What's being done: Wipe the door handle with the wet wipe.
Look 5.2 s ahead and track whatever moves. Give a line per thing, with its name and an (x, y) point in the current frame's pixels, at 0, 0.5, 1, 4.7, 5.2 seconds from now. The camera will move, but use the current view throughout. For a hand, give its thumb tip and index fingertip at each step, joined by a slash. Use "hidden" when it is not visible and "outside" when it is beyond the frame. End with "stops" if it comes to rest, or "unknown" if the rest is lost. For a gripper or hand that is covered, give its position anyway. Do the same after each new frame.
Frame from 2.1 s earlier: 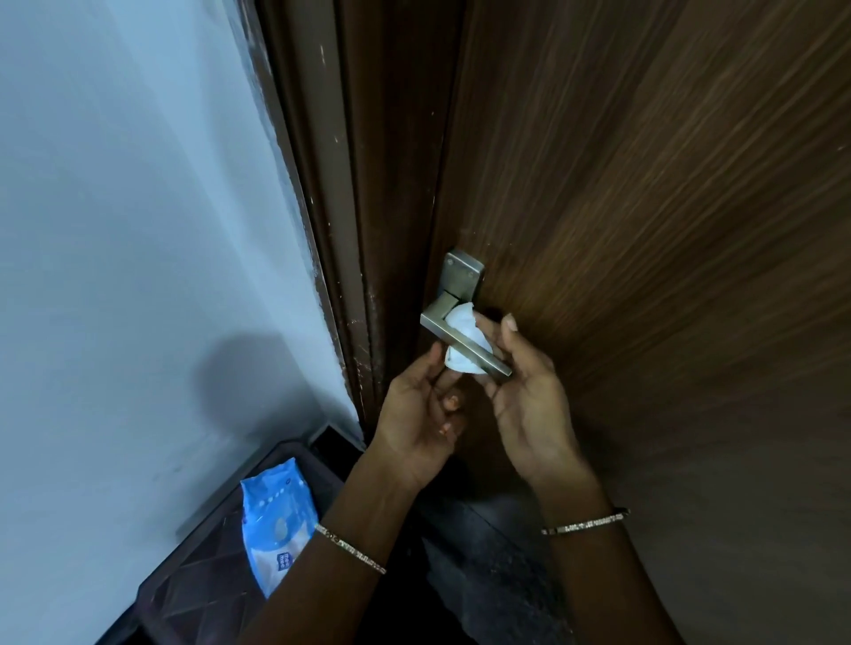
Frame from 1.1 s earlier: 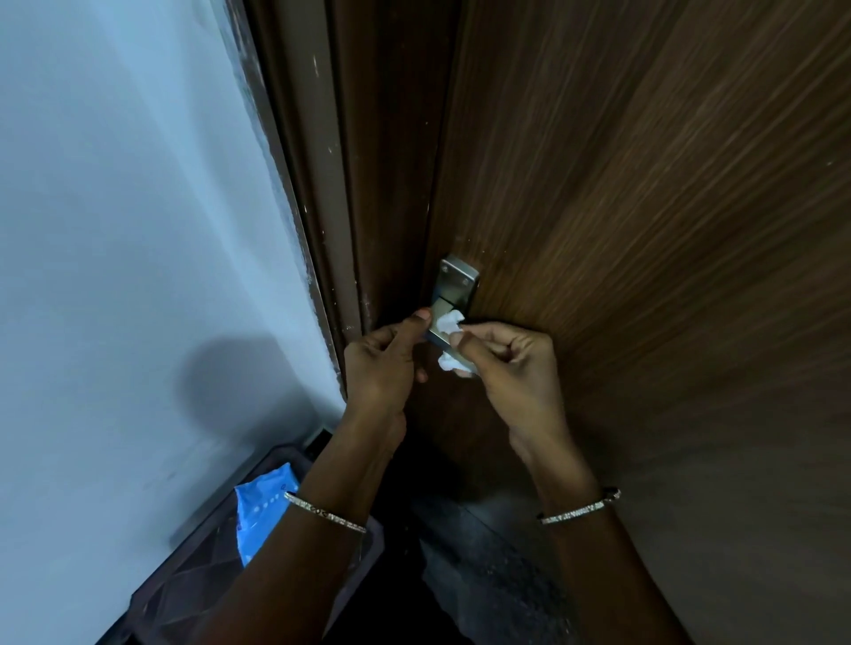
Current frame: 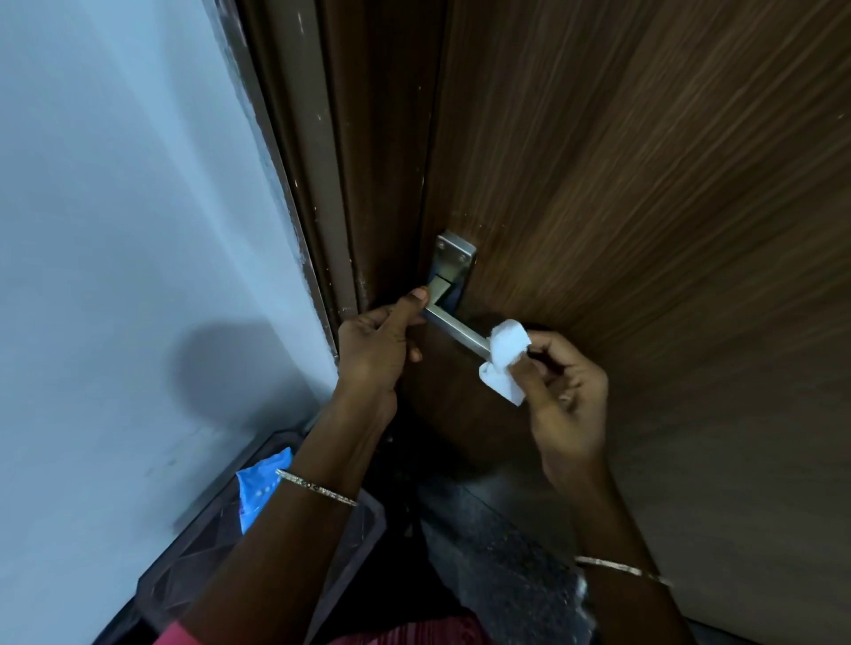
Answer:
white wet wipe: (504, 360) (472, 331) (449, 308) hidden (493, 372)
left hand: (422, 289)/(431, 316) (421, 291)/(430, 319) (421, 289)/(430, 316) (425, 295)/(412, 315) (411, 324)/(433, 325)
right hand: (512, 355)/(508, 342) (492, 362)/(471, 342) (456, 341)/(443, 318) unknown

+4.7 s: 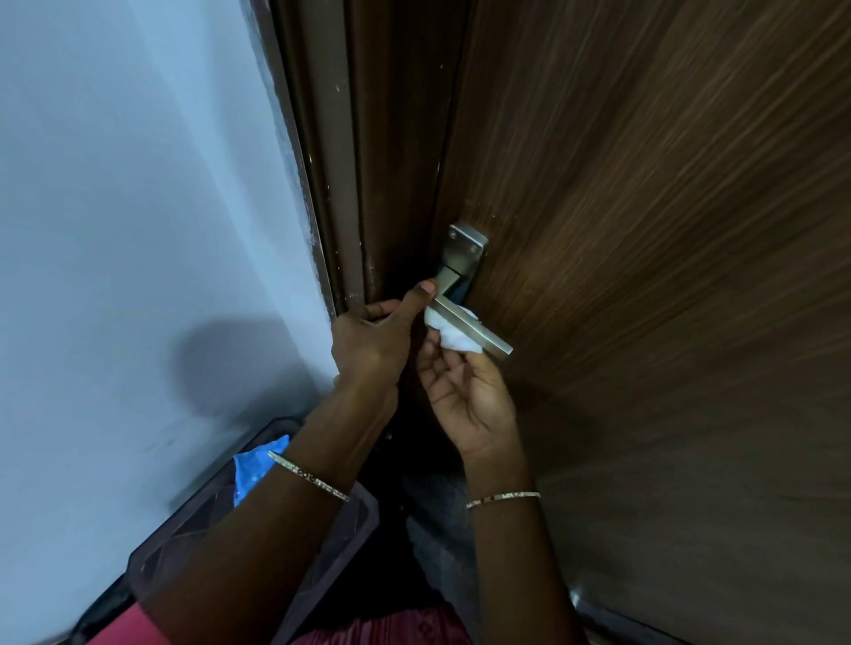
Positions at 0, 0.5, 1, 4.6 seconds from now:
white wet wipe: hidden (499, 366) (435, 300) (478, 304)
left hand: (434, 284)/(420, 305) (419, 314)/(441, 316) (409, 307)/(441, 317) (388, 328)/(418, 285)

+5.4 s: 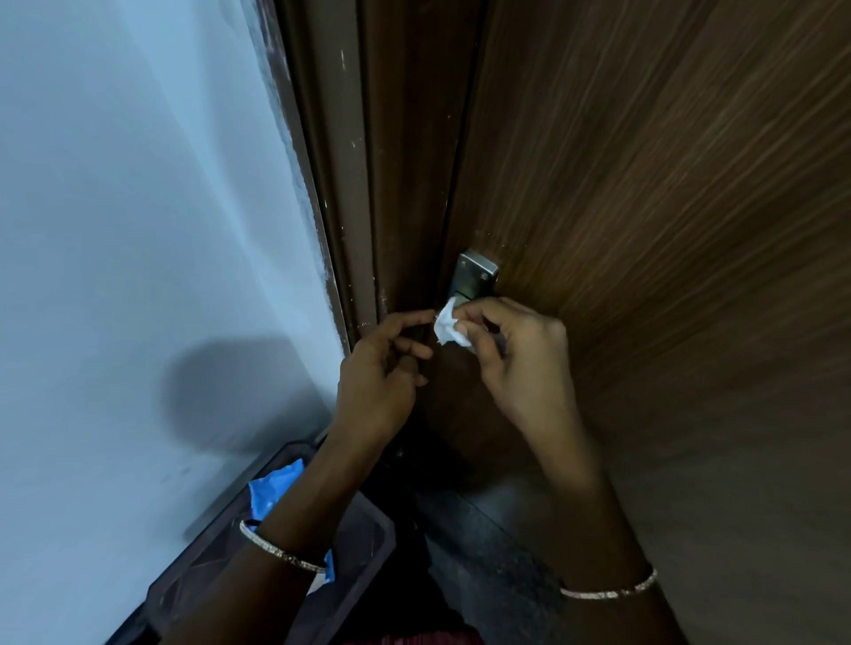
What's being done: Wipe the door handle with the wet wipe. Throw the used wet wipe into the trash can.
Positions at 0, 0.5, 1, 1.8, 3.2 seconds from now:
white wet wipe: (451, 323) (494, 366) (514, 387) outside outside
left hand: (407, 361)/(432, 316) (406, 367)/(429, 318) (416, 412)/(434, 369) outside outside
right hand: (468, 323)/(456, 313) (505, 372)/(492, 363) (523, 390)/(525, 381) outside outside

